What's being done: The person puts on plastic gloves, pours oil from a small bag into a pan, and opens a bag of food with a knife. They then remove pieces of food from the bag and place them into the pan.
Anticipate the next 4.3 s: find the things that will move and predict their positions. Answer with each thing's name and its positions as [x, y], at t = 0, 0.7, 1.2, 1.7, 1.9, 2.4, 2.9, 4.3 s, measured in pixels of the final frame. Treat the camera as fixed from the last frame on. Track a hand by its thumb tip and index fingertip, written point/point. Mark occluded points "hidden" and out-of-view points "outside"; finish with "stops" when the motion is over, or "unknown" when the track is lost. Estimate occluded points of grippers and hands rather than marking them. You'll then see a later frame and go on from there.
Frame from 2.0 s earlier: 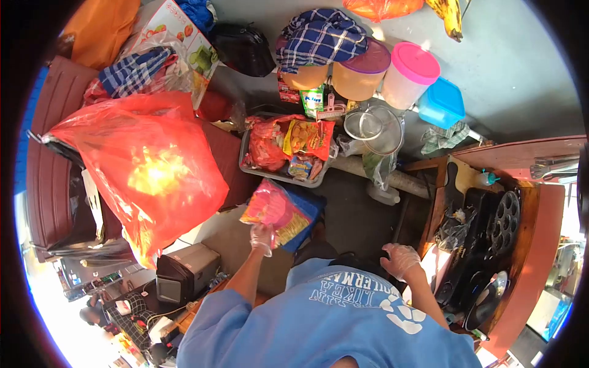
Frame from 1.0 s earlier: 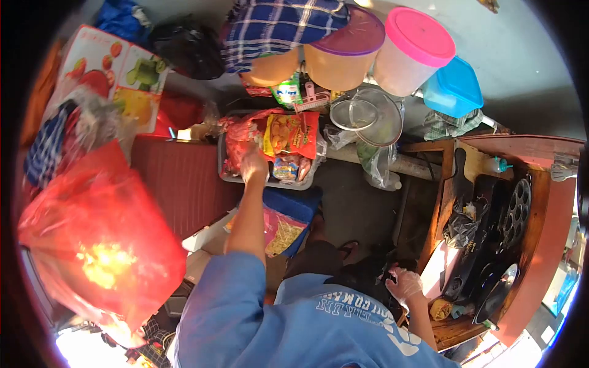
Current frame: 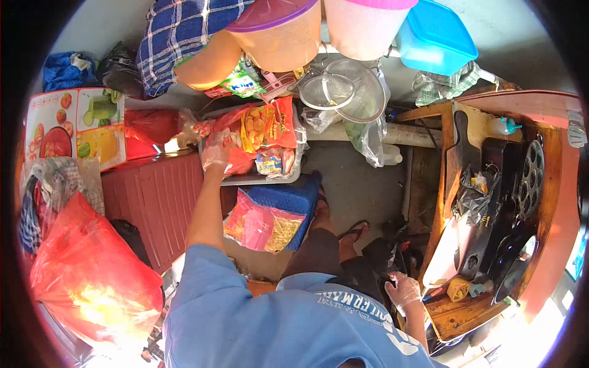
red and white food packet: hidden [222, 159] [374, 245] [447, 318] [444, 310] [431, 300] [436, 283] [449, 273]
small black plastic bag: [476, 195] [476, 195] [476, 195] [476, 195] [476, 195] [473, 203] [473, 169] [471, 170]
left hand: [227, 139]/[220, 132] [209, 169]/[207, 167] [347, 256]/[349, 251] [459, 324]/[466, 318] [456, 311]/[461, 303] [481, 205]/[482, 174] [487, 151]/[485, 146] [482, 157]/[475, 154]
right hand: [388, 282]/[393, 274] [383, 282]/[386, 274] [414, 312]/[420, 286] [468, 332]/[471, 322] [463, 322]/[463, 313] [450, 313]/[448, 304] [452, 299]/[451, 291] [450, 288]/[443, 287]

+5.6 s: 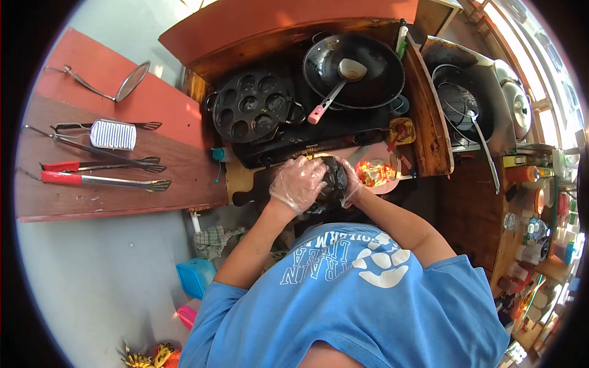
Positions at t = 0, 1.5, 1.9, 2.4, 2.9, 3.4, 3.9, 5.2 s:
small black plastic bag: [330, 181] [310, 146] [407, 177] [418, 171] [422, 174] [413, 159] [405, 166] hidden
clear plastic oil bag: hidden [269, 111] [333, 58] [347, 69] [353, 65] [355, 52] [351, 51] [330, 87]
metal spatula with pink handle: [335, 92] [342, 93] [388, 96] [403, 98] [403, 101] [393, 86] [381, 92] [381, 92]
left hand: [325, 182]/[320, 165] [253, 103]/[245, 112] [325, 47]/[317, 45] [346, 52]/[341, 51] [352, 49]/[346, 49] [354, 27]/[341, 26] [347, 26]/[333, 27] [316, 86]/[313, 88]
right hand: [339, 156]/[322, 159] [330, 104]/[326, 115] [402, 127]/[402, 136] [416, 128]/[414, 137] [419, 132]/[417, 137] [416, 115]/[414, 123] [417, 129]/[413, 140] [323, 82]/[304, 85]

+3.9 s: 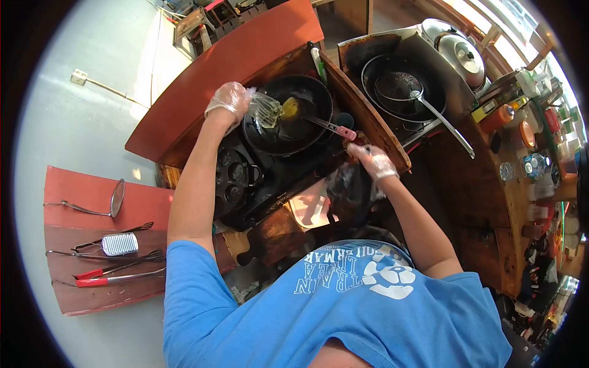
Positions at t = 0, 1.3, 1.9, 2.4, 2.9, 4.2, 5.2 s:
clear plastic oil bag: [264, 109] [266, 145] [267, 147] [275, 145] [277, 145] [279, 144] [270, 140]
left hand: [249, 90]/[241, 95] [255, 149]/[255, 151] [255, 151]/[253, 150] [262, 144]/[264, 152] [262, 138]/[265, 153] [268, 155]/[266, 154] [269, 159]/[263, 165]
right hand: [349, 149]/[356, 157] [256, 146]/[245, 153] [258, 145]/[249, 152] [263, 145]/[257, 150] [260, 143]/[260, 149] [263, 147]/[260, 153] [263, 131]/[265, 137]

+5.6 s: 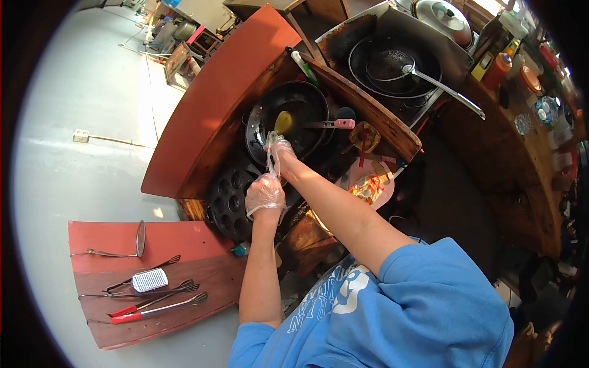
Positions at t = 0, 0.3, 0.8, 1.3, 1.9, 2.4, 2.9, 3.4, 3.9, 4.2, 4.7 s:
clear plastic oil bag: [272, 152] [276, 150] [260, 141] [276, 142] [281, 149] [279, 146] [277, 147] [277, 141] [281, 130] [269, 123] [278, 134]
left hand: [273, 176]/[271, 183] [276, 175]/[273, 183] [267, 165]/[265, 172] [278, 166]/[275, 171] [279, 169]/[275, 176] [278, 169]/[274, 177] [279, 167]/[274, 175] [272, 149]/[272, 137] [272, 139]/[274, 135] [264, 136]/[263, 126] [270, 153]/[266, 143]
right hand: [263, 144]/[264, 146] [266, 140]/[268, 142] [268, 129]/[260, 134] [265, 144]/[265, 147] [274, 132]/[273, 135] [276, 130]/[275, 130] [278, 129]/[279, 131] [271, 134]/[268, 139] [263, 131]/[264, 137] [279, 175]/[275, 167] [430, 201]/[429, 201]

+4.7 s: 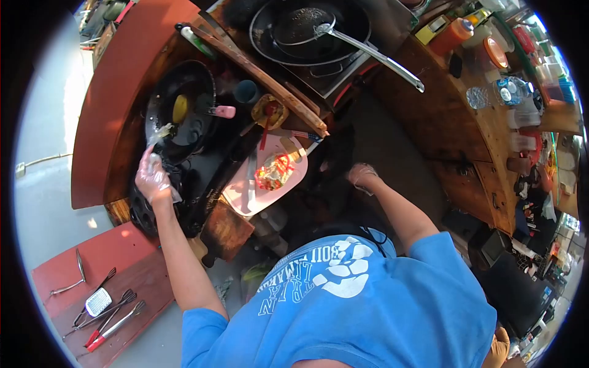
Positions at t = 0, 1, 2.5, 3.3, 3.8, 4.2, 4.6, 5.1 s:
red and white food packet: [274, 172] [274, 172] [274, 172] [270, 174] [272, 174] [276, 176] [328, 176] [318, 182]
clear plastic oil bag: [163, 132] [353, 167] hidden hidden hidden hidden hidden hidden
large knife with pale handle: [251, 182] [251, 182] [249, 181] [158, 89] [168, 51] [194, 42] stops
small knife with pink and blue handle: [297, 134] [297, 134] [297, 134] [297, 134] [297, 134] [297, 134] [303, 138] [271, 182]
left hand: [158, 156]/[153, 145] [343, 175]/[349, 168] [249, 196]/[241, 188] [122, 121]/[124, 107] [179, 49]/[182, 45] [237, 154]/[237, 145] [289, 128]/[289, 138] [282, 192]/[286, 197]
right hand: [353, 177]/[353, 175] [373, 188]/[373, 184] [317, 179]/[321, 172] [272, 161]/[283, 154] [269, 169]/[280, 147] [277, 172]/[283, 161] [329, 168]/[337, 158] [318, 176]/[325, 167]

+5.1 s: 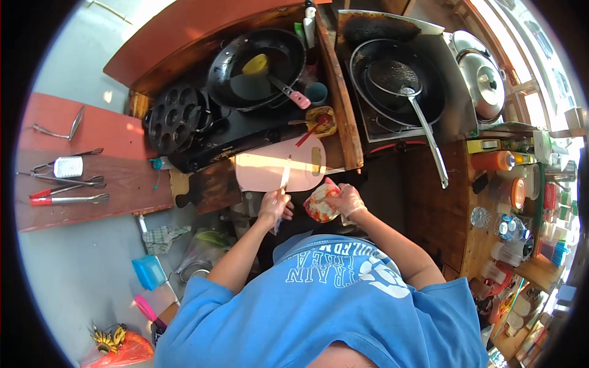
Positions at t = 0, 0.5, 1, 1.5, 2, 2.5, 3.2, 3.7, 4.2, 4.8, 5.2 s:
red and white food packet: [322, 201] [262, 197] [252, 170] [250, 150] [246, 155] [261, 163] [291, 185] [296, 169] [300, 174] [296, 173] [296, 169]
small knife with pink and blue handle: [285, 176] [244, 153] [229, 140] [246, 150] [217, 173] [218, 171] [213, 182] stops
left hand: [290, 190]/[290, 195] [245, 169]/[241, 184] [227, 146]/[228, 160] [215, 174]/[218, 154] [196, 188]/[198, 181] [211, 180]/[209, 171] [278, 171]/[281, 171] [281, 156]/[280, 155] [295, 169]/[292, 166] [296, 174]/[290, 165] [295, 173]/[289, 157]
right hand: [326, 197]/[335, 193] [260, 189]/[267, 179] [255, 149]/[258, 152] [250, 128]/[258, 133] [249, 135]/[254, 139] [268, 138]/[276, 150] [277, 153]/[288, 159] [308, 161]/[294, 158] [299, 163]/[295, 160] [308, 157]/[301, 159] [306, 154]/[298, 156]

